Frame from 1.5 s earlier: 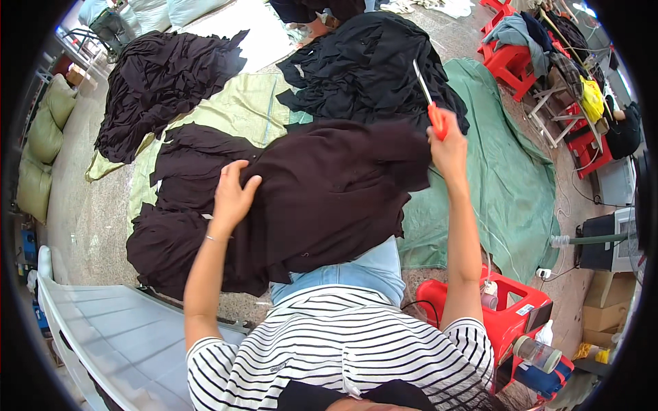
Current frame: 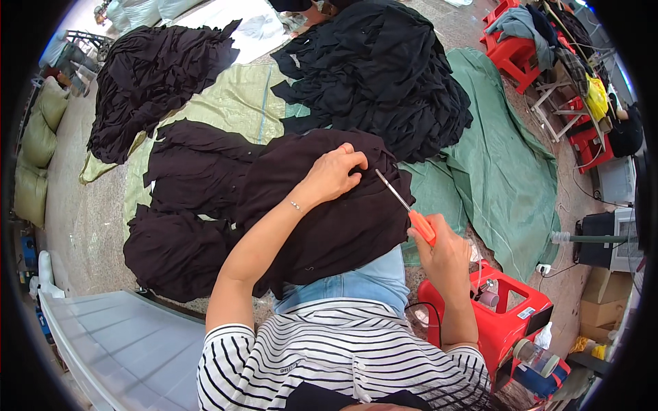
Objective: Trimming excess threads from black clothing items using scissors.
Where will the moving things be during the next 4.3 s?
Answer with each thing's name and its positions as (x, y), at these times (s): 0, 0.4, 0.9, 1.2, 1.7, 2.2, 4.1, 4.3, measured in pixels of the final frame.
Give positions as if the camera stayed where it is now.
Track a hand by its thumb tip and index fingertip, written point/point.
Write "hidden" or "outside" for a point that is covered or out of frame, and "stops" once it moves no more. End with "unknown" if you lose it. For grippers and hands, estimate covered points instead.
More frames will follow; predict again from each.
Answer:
orange-handled thread trimmer: (418, 223) (413, 225) (428, 204) (434, 224) (401, 265) (420, 259) (482, 202) (472, 182)
dark brown shirt: (321, 211) (321, 210) (321, 211) (321, 212) (326, 210) (323, 209) (157, 195) (121, 209)
left hand: (357, 175)/(361, 165) (357, 176)/(356, 169) (374, 156)/(374, 150) (368, 171)/(366, 168) (356, 195)/(344, 196) (366, 195)/(359, 187) (25, 201)/(26, 197) unknown
right hand: (412, 231)/(428, 224) (407, 234)/(427, 232) (421, 213)/(439, 213) (423, 230)/(436, 225) (393, 272)/(408, 265) (410, 264)/(423, 260) (472, 198)/(480, 189) (461, 174)/(470, 162)

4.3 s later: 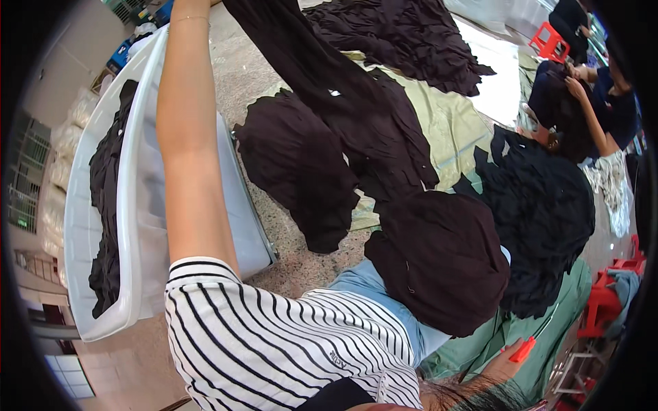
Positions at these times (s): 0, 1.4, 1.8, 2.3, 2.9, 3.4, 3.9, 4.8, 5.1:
orange-handled thread trimmer: (523, 350) (462, 313) (405, 293) (409, 304) stops
dark brown shirt: (314, 72) (396, 124) stops
pile of black garments: (540, 216) (540, 216) (540, 216) (540, 216) (542, 218) (539, 223) (541, 227) (539, 231) (534, 222)
left hand: outside (481, 247)/(491, 259) (453, 196)/(457, 193) (498, 188)/(497, 186) (505, 210)/(496, 180) (539, 239)/(537, 243) (524, 235)/(521, 231) (445, 211)/(471, 197) (445, 211)/(470, 198)
right hand: (525, 340)/(532, 339) (445, 303)/(484, 294) (398, 297)/(407, 288) (539, 292)/(540, 288) (492, 231)/(507, 255) (529, 253)/(535, 253) (533, 259)/(538, 261) (515, 222)/(523, 227) (551, 210)/(549, 218)

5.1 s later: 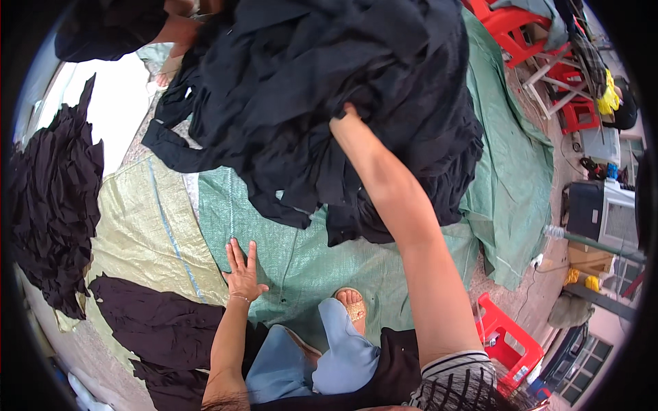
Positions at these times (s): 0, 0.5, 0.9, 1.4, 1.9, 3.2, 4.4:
pile of black garments: (329, 108) (342, 107) (367, 116) (328, 99) (345, 113) (363, 86) (363, 86)
left hand: (266, 289)/(252, 241) (266, 286)/(251, 237) (262, 282)/(248, 232) (270, 284)/(259, 235) (264, 284)/(249, 235) outside outside
right hand: (326, 66)/(337, 68) (317, 59)/(328, 43) (359, 228)/(400, 197) (416, 103)/(417, 93) (413, 104)/(408, 86) (419, 340)/(426, 324) outside

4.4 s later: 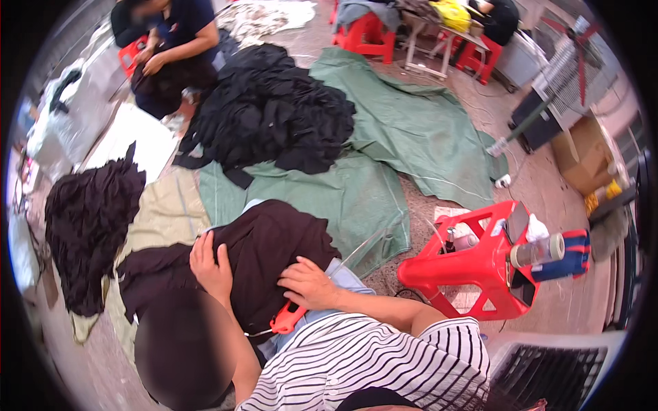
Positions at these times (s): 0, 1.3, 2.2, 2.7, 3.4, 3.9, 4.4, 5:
orange-handled thread trimmer: (287, 319) (287, 319) (287, 319) (287, 319) (287, 319) (287, 319) (286, 320) (349, 222)
right hand: (289, 295)/(281, 283) (300, 283)/(293, 272) (298, 287)/(291, 276) (305, 287)/(298, 277) (305, 282)/(296, 272) (303, 280)/(294, 270) (304, 320)/(281, 308) (341, 228)/(341, 212)

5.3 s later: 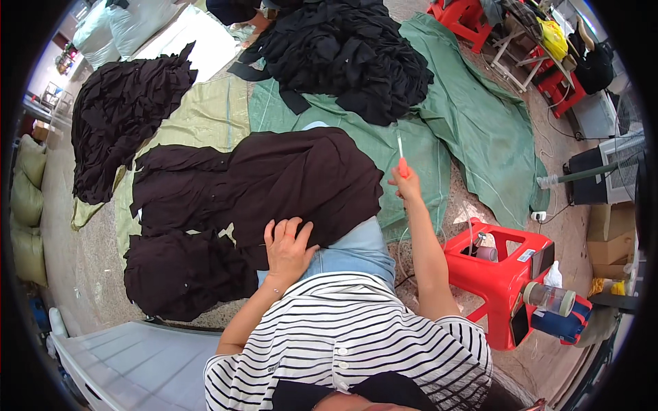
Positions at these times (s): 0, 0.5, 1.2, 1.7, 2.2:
orange-handled thread trimmer: (403, 167) (437, 137) (426, 99) (377, 223) (346, 247)
dark brown shirt: (306, 187) (294, 192) (298, 212) (303, 204) (298, 198)
left hand: (319, 246)/(310, 227) (275, 230)/(274, 228) (197, 169)/(194, 172) (295, 208)/(298, 196) (291, 206)/(290, 201)
right hand: (391, 167)/(394, 168) (421, 144)/(429, 124) (401, 106)/(408, 81) (370, 234)/(378, 195) (341, 253)/(353, 243)

